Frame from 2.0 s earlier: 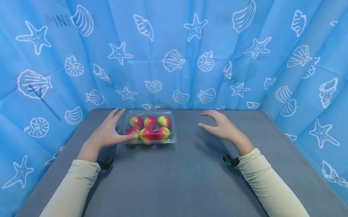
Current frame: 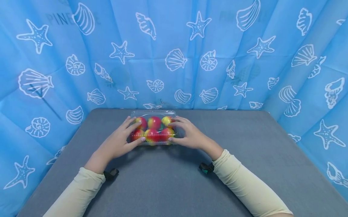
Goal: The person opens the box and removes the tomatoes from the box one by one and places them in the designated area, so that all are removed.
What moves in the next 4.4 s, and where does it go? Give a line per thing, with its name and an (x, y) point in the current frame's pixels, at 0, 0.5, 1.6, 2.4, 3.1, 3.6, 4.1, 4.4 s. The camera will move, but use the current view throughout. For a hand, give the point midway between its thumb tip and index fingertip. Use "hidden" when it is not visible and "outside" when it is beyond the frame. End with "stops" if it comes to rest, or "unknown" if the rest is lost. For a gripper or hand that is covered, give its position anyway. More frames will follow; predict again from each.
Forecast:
clear plastic clamshell box: (154, 128) (157, 130) (171, 136) (176, 139) stops
red and yellow tomato: (167, 135) (171, 136) (187, 142) (192, 145) stops
red and yellow tomato: (167, 122) (171, 123) (185, 128) (190, 130) stops
left hand: (146, 131) (149, 133) (163, 143) unknown
right hand: (172, 133) (176, 135) (193, 142) (199, 145) (205, 130) stops

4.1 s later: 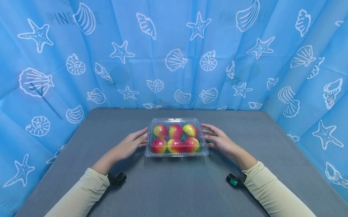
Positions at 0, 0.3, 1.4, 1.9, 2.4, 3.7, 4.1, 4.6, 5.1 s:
left hand: (150, 131) (150, 133) (150, 135) (150, 135) (150, 135) (149, 136) (150, 136) (150, 136) (157, 140)
right hand: (206, 130) (206, 131) (205, 131) (205, 132) (205, 133) (205, 136) (205, 137) (205, 138) (203, 135)

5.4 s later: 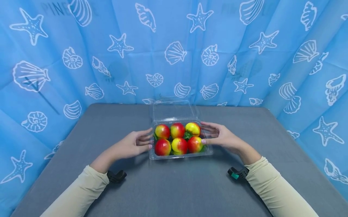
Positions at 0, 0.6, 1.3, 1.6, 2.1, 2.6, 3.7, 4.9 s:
left hand: (156, 138) (156, 140) (156, 139) (158, 136) (162, 136) (165, 141) (165, 142) unknown
right hand: (205, 132) (205, 131) (208, 129) (209, 128) (209, 128) (207, 129) (204, 132) (201, 146)

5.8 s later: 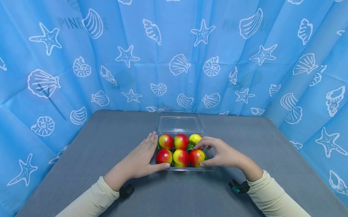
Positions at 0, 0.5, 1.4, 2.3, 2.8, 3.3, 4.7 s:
red and yellow tomato: (197, 158) (198, 158) (201, 148) (213, 134) (217, 132) (219, 135) (219, 143)
right hand: (200, 157) (201, 157) (206, 145) (220, 130) (224, 128) (225, 130) (224, 137)

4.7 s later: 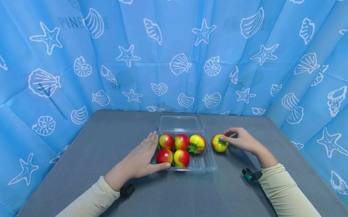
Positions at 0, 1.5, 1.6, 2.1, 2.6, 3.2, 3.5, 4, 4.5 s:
right hand: (225, 137) (217, 133) (215, 135) (209, 138) (204, 142) (202, 144) stops

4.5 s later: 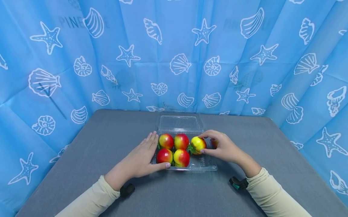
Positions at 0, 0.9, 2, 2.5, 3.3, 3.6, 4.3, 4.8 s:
red and yellow tomato: (198, 145) (204, 136) (224, 124) (230, 124) (234, 129) (234, 130) (234, 132) (237, 134)
right hand: (203, 145) (211, 135) (233, 121) (239, 122) (242, 126) (242, 128) (243, 129) (245, 129)

